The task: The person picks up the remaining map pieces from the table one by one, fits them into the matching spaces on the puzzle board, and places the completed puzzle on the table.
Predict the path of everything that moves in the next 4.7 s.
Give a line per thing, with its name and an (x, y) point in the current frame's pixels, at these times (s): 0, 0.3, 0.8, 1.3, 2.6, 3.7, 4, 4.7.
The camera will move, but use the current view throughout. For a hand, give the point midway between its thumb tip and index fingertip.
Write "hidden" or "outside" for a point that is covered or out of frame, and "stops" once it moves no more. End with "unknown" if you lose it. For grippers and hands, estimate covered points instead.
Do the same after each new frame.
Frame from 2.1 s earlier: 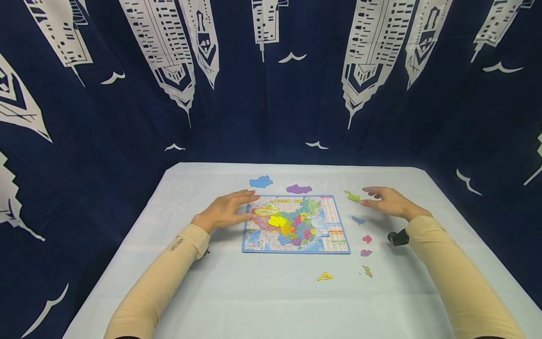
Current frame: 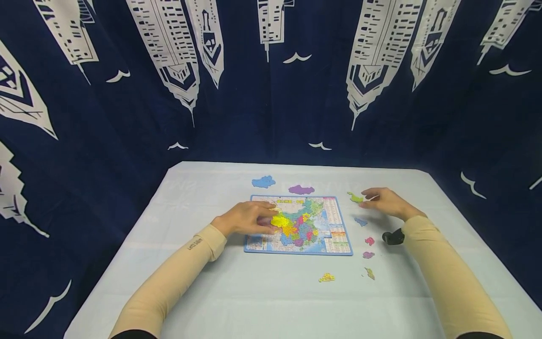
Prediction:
left hand: (282, 223) (284, 226) (285, 228) (286, 229) (289, 235) stops

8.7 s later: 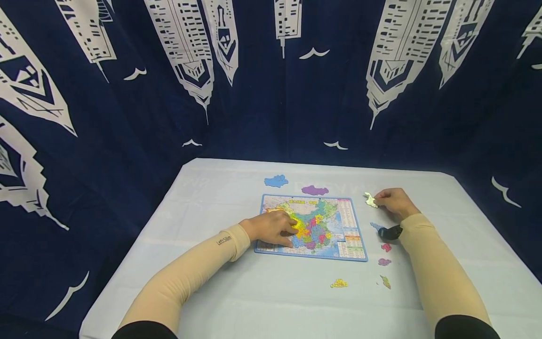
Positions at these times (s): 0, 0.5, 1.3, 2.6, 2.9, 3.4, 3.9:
light green map puzzle piece: (370, 201) (372, 201) (365, 198) (355, 200) (351, 199) (344, 200) (340, 200)
right hand: (381, 201) (382, 201) (376, 199) (364, 199) (360, 199) (353, 198) (348, 199)

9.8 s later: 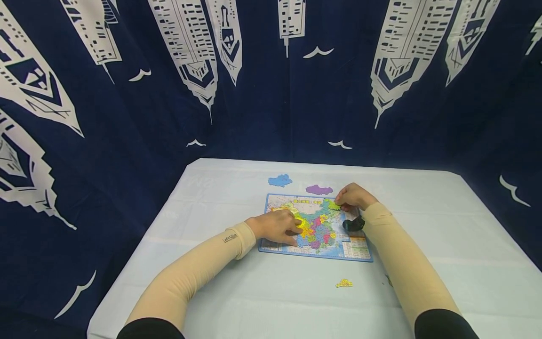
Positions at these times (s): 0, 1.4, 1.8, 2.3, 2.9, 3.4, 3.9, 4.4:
right hand: (342, 204) (341, 205) (341, 205) (341, 205) (341, 204) (344, 202) (349, 203) (359, 210)

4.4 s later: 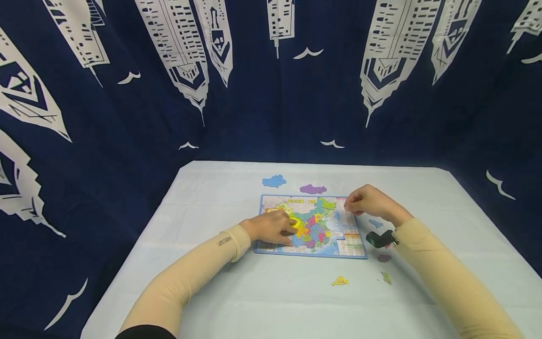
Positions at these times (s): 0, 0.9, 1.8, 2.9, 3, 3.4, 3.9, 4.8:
small blue map puzzle piece: (375, 223) (375, 223) (376, 223) (374, 222) (373, 222) (373, 222) (375, 222) (365, 218)
right hand: (352, 208) (379, 217) (386, 225) (385, 225) (385, 225) (385, 224) (386, 224) (375, 219)

